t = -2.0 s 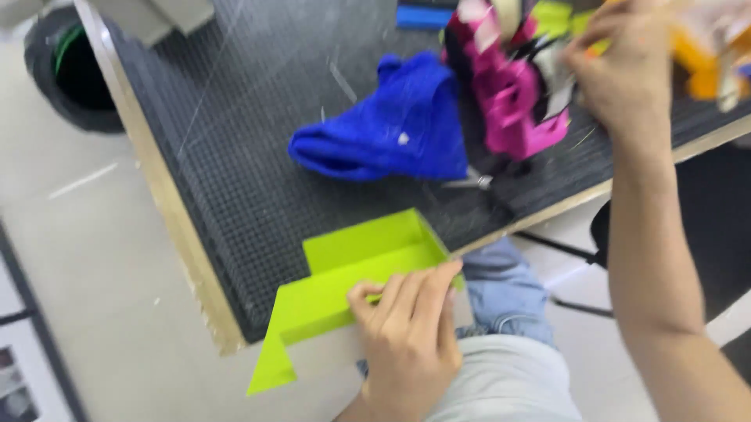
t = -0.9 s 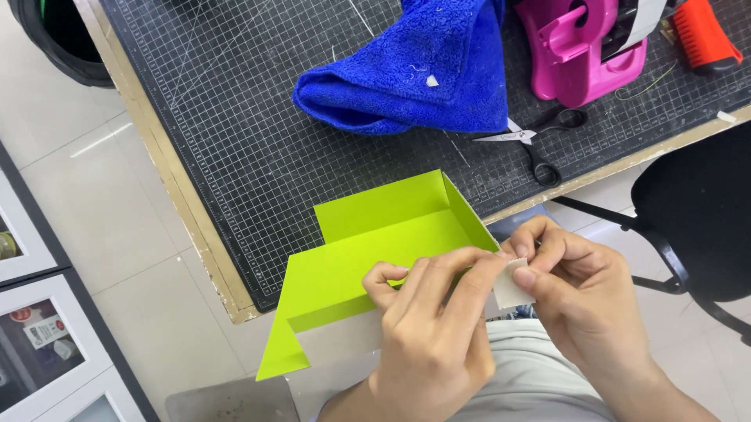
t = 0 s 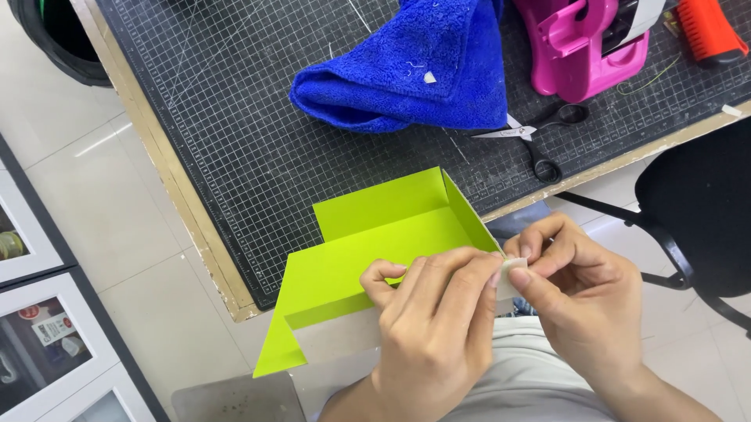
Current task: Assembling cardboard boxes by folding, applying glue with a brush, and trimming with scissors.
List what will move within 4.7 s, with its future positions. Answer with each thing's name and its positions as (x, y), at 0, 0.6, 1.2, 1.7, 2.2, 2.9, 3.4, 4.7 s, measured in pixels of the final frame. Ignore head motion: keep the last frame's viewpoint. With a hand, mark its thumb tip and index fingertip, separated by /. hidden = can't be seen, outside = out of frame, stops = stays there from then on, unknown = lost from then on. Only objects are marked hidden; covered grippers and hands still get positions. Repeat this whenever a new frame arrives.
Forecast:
green and grey cardboard box: (381, 270) (383, 265) (386, 268) (391, 274) (403, 266) (407, 253) (415, 254) (391, 268)
piece of masking tape: (510, 278) (511, 274) (513, 276) (514, 283) (518, 286) (507, 274) (509, 281) (490, 276)
left hand: (491, 270)/(503, 263) (485, 268)/(497, 260) (477, 281)/(502, 263) (486, 278)/(493, 266) (492, 268)/(517, 255) (503, 268)/(496, 255) (500, 270)/(495, 272) (492, 307)/(490, 284)
right hand: (513, 276)/(530, 281) (505, 284)/(523, 279) (489, 298)/(502, 272) (504, 251)/(502, 266) (524, 277)/(507, 283) (516, 264)/(472, 241) (508, 253)/(473, 256) (539, 170)/(519, 154)

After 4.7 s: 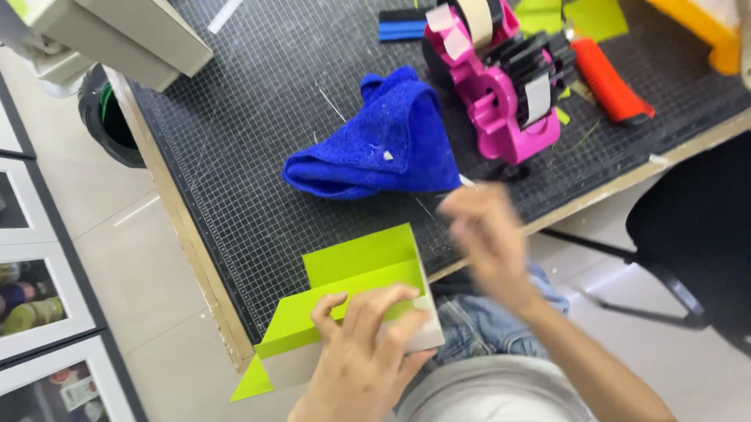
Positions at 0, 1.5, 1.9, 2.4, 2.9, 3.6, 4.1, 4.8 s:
green and grey cardboard box: (346, 307) (309, 287) (312, 288) (313, 289) (315, 289) (314, 289) (317, 290) (316, 306)
piece of masking tape: (426, 311) (381, 261) (383, 263) (384, 265) (386, 265) (384, 265) (391, 268) (399, 285)
piece of masking tape: (537, 97) (412, 296) (412, 291) (412, 292) (411, 292) (411, 292) (392, 289) (402, 309)
left hand: (433, 338)/(421, 317) (389, 307)/(392, 308) (382, 304)/(396, 296) (381, 303)/(394, 294) (388, 299)/(395, 294) (383, 302)/(394, 296) (382, 312)/(377, 335) (402, 300)/(366, 251)
right hand: (457, 224)/(444, 212) (430, 295)/(427, 220) (427, 291)/(420, 219) (426, 290)/(417, 219) (423, 292)/(421, 221) (426, 292)/(422, 227) (398, 311)/(381, 253) (399, 266)/(387, 253)

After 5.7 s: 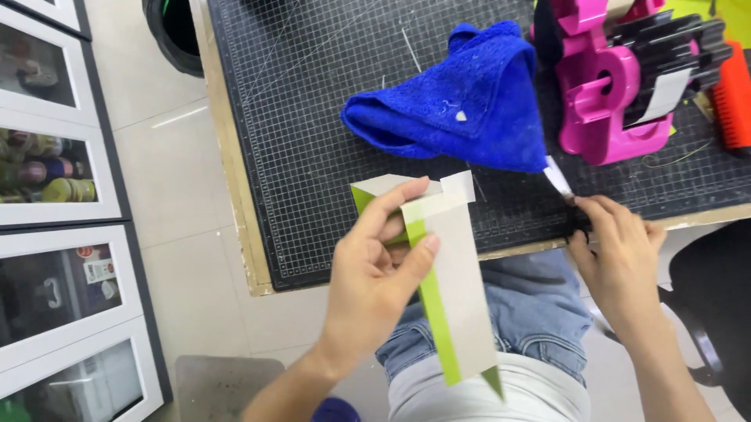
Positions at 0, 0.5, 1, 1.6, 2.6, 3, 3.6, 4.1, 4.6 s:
green and grey cardboard box: (444, 275) (439, 285) (456, 291) (455, 298) (452, 294) (430, 291) (407, 291) (408, 272) (415, 261)
piece of masking tape: (420, 210) (419, 251) (422, 255) (427, 259) (423, 251) (414, 219) (465, 239) (469, 229) (462, 228)
piece of masking tape: (455, 189) (455, 224) (457, 230) (463, 236) (460, 224) (455, 210) (493, 263) (489, 251) (480, 248)
black-handled scissors: (570, 202) (513, 286) (499, 275) (504, 278) (499, 273) (581, 179) (599, 174) stops
left hand: (436, 242)/(426, 188) (435, 281)/(419, 230) (440, 283)/(421, 229) (444, 290)/(427, 233) (439, 281)/(423, 225) (414, 252)/(428, 185) (477, 264)/(497, 213) (480, 249)/(491, 185) (479, 240)/(477, 185)
right hand: (578, 231)/(576, 201) (522, 346)/(533, 287) (508, 322)/(516, 280) (513, 326)/(521, 285) (519, 320)/(517, 282) (591, 213)/(586, 187) (502, 269)/(492, 285) (495, 241)/(509, 275) (486, 233)/(501, 239)

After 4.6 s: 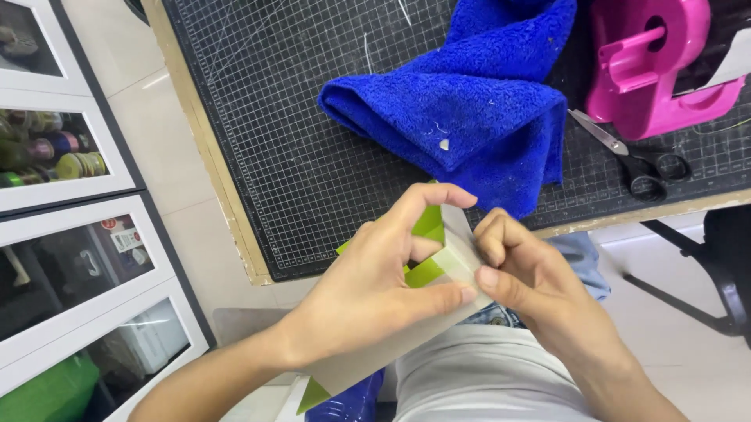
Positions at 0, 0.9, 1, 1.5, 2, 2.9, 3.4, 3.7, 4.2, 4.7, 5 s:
green and grey cardboard box: (399, 305) (411, 283) (414, 281) (418, 277) (419, 280) (383, 332) (405, 338) (407, 331) (428, 331) (416, 306) (315, 259)
piece of masking tape: (454, 263) (452, 250) (452, 248) (451, 245) (451, 247) (463, 280) (470, 304) (460, 291) (460, 256) (463, 233) (191, 207)
piece of masking tape: (475, 288) (477, 278) (477, 276) (479, 273) (480, 275) (490, 307) (498, 329) (490, 325) (493, 268) (493, 242) (202, 177)
blue microfiber cloth: (466, 111) (466, 111) (466, 111) (466, 111) (466, 111) (474, 134) (479, 125) (488, 112) (480, 104) stops
left hand: (471, 289)/(473, 208) (479, 277)/(470, 202) (481, 276)/(471, 201) (478, 277)/(461, 207) (477, 280)/(460, 208) (456, 275)/(419, 190) (484, 330)/(433, 167) (466, 307)/(425, 172) (405, 267)/(375, 170) (427, 378)/(380, 377) (315, 279)/(307, 247)
right hand: (482, 269)/(503, 266) (473, 251)/(493, 269) (476, 252)/(489, 271) (486, 276)/(482, 259) (491, 282)/(487, 268) (469, 284)/(480, 271) (480, 270)/(503, 254) (557, 185)/(571, 128) (474, 305)/(494, 232) (491, 267)/(505, 201) outside/(413, 287)

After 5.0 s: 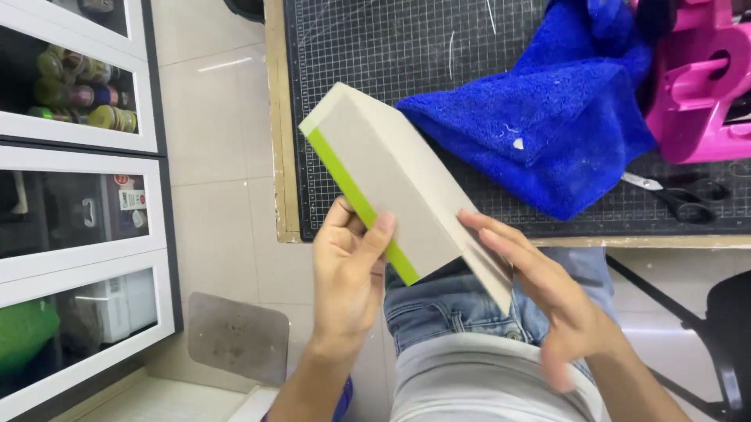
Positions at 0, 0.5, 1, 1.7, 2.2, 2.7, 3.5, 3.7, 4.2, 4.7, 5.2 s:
green and grey cardboard box: (399, 193) (454, 200) (459, 207) (461, 213) (442, 212) (440, 196) (439, 196) (441, 197) (443, 196) stops
piece of masking tape: (315, 118) (356, 174) (373, 169) (362, 204) (347, 181) (359, 147) (359, 145) stops
piece of masking tape: (333, 95) (372, 141) (386, 142) (371, 171) (363, 150) (378, 120) (380, 117) (381, 119) (384, 118) stops
glue brush: hidden outside outside outside (745, 148) (664, 153) (670, 170) (695, 191) (713, 203) (706, 184) (729, 272)
left hand: (388, 217)/(379, 194) (561, 273)/(542, 196) (522, 254)/(535, 216) (506, 240)/(534, 229) (511, 218)/(526, 228) (504, 215)/(525, 228) (503, 216)/(528, 227) (500, 217)/(527, 228) (505, 211)/(528, 228) (510, 210)/(530, 226) (511, 207)/(535, 220)
right hand: (567, 382)/(482, 236) (562, 252)/(548, 180) outside outside (701, 180)/(676, 202) (652, 189)/(633, 204) (667, 200)/(647, 214) (688, 222)/(669, 236) (705, 234)/(681, 245) (679, 215)/(648, 218) outside

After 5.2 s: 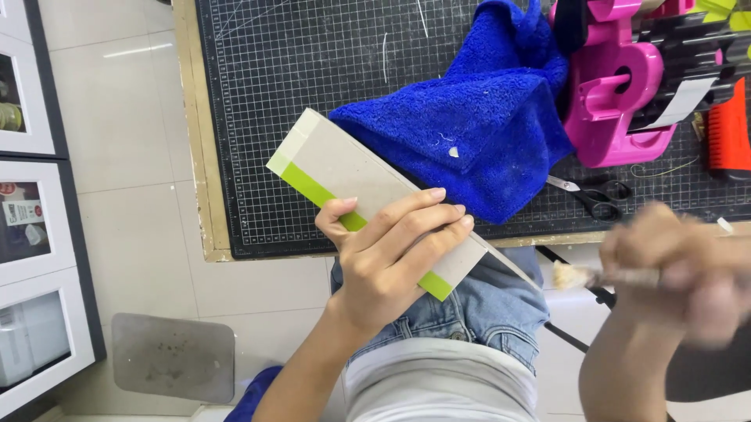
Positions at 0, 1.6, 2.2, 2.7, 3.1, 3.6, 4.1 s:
green and grey cardboard box: (375, 205) (387, 193) (391, 228) (389, 256) (393, 249) (392, 244) (390, 243)
piece of masking tape: (283, 155) (287, 148) (284, 188) (294, 298) (305, 289) (314, 284) (313, 281)
piece of masking tape: (305, 122) (308, 115) (302, 153) (284, 266) (296, 259) (303, 255) (302, 253)
glue brush: (640, 278) (681, 299) (540, 262) (497, 262) (493, 252) (484, 248) (484, 248)
left hand: (444, 220)/(468, 231) (459, 214)/(484, 208) (491, 309)/(486, 250) (490, 292)/(452, 234) (485, 295)/(446, 238) (476, 291)/(447, 237) (475, 292)/(446, 240)
right hand: (707, 289)/(672, 288) (725, 371)/(705, 333) (532, 299)/(519, 262) (473, 279)/(467, 250) (467, 290)/(463, 245) (467, 286)/(458, 247) (464, 286)/(456, 247)

